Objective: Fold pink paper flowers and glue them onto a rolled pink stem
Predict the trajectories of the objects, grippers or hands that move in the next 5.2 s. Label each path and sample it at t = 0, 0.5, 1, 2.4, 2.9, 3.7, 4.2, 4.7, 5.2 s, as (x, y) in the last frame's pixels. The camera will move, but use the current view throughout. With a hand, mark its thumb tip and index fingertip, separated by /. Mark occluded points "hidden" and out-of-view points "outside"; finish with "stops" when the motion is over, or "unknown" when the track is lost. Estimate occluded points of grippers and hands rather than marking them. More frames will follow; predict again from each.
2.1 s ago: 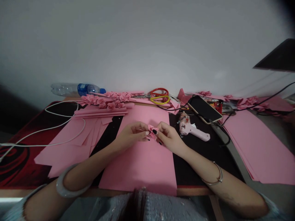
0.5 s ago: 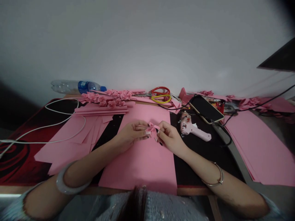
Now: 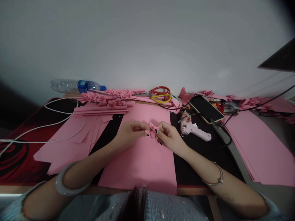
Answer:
small pink paper flower: (153, 131) (151, 130) (151, 131) (151, 128) (151, 127) (151, 128) (150, 128) (144, 122) (144, 123)
left hand: (152, 132)/(152, 132) (151, 132)/(151, 127) (150, 132)/(151, 125) (149, 124)/(150, 121) (152, 128)/(155, 125) (154, 133)/(152, 128) (154, 132)/(156, 128) (144, 119)/(146, 119) (149, 125)/(148, 116)
right hand: (154, 129)/(158, 134) (154, 130)/(157, 135) (154, 131)/(157, 137) (155, 133)/(157, 137) (154, 132)/(158, 137) (156, 130)/(156, 129) (156, 130)/(158, 128) (189, 125)/(189, 119) (195, 132)/(193, 126)

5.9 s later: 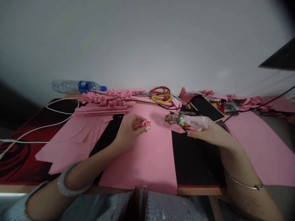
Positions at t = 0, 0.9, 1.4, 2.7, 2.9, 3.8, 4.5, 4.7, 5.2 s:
small pink paper flower: (146, 125) (147, 127) (147, 127) (148, 126) (147, 126) (150, 128) (154, 134) stops
pale pink hot glue gun: (188, 122) (172, 128) (172, 127) (184, 118) (180, 124) (189, 129) stops
left hand: (150, 127)/(145, 123) (152, 132)/(147, 126) (152, 130)/(147, 126) (150, 129)/(147, 125) (151, 129)/(146, 125) (152, 132)/(148, 127) (155, 139)/(152, 132) (155, 139)/(152, 132) (155, 136)/(153, 132)
right hand: (184, 132)/(175, 120) (170, 136)/(168, 135) (169, 136)/(168, 135) (179, 126)/(179, 125) (183, 130)/(178, 124) (190, 127)/(192, 117) (162, 140)/(162, 132) (160, 139)/(160, 132) (162, 135)/(158, 131)

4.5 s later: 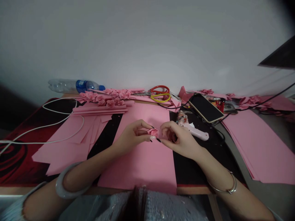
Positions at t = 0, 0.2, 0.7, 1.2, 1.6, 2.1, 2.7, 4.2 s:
left hand: (154, 138)/(151, 131) (154, 139)/(152, 131) (154, 136)/(152, 132) (155, 137)/(152, 133) (155, 138)/(153, 134) (155, 137)/(154, 133) (154, 132)/(157, 129) (156, 138)/(160, 133)
right hand: (161, 139)/(161, 132) (159, 138)/(159, 132) (161, 135)/(158, 131) (160, 134)/(157, 133) (159, 136)/(156, 134) (159, 136)/(157, 133) (159, 132)/(160, 131) (160, 136)/(157, 135)

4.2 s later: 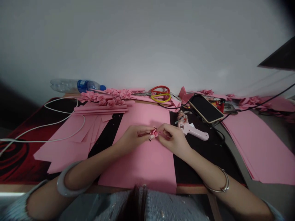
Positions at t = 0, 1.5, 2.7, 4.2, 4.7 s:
small pink paper flower: (154, 133) (153, 133) (150, 129) stops
left hand: (155, 137)/(159, 133) (154, 135)/(156, 138) (151, 129)/(152, 126) (154, 133)/(151, 127) (154, 133)/(153, 129)

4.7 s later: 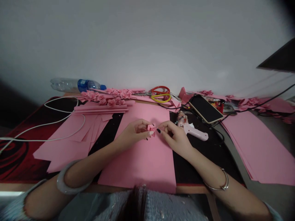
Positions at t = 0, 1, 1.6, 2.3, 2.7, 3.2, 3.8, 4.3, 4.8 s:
left hand: (154, 133)/(153, 129) (154, 136)/(154, 131) (155, 136)/(159, 132) (153, 130)/(158, 127) (152, 129)/(157, 126) (154, 135)/(159, 131) (155, 136)/(157, 132) (155, 136)/(156, 130) (155, 136)/(155, 130)
right hand: (162, 131)/(159, 129) (157, 137)/(154, 132) (159, 135)/(156, 132) stops

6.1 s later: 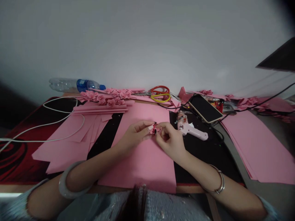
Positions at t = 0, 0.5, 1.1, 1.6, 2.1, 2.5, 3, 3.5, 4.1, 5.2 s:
small pink paper flower: (154, 129) (154, 129) (153, 131) (154, 129) (151, 130) (152, 130) (153, 131) (154, 133) (155, 135) (155, 135)
left hand: (154, 129)/(155, 124) (155, 129)/(156, 127) (154, 130)/(156, 128) (153, 129)/(154, 122) (157, 134)/(155, 133) (157, 134)/(155, 132) (158, 138)/(154, 131) (158, 138)/(153, 133) (158, 140)/(153, 135) (158, 141)/(153, 135)
right hand: (158, 132)/(156, 129) (158, 133)/(156, 129) (158, 135)/(156, 131) (160, 130)/(159, 128) (159, 130)/(158, 132) (160, 131)/(157, 131) (157, 129)/(158, 133) (156, 129)/(160, 133) stops

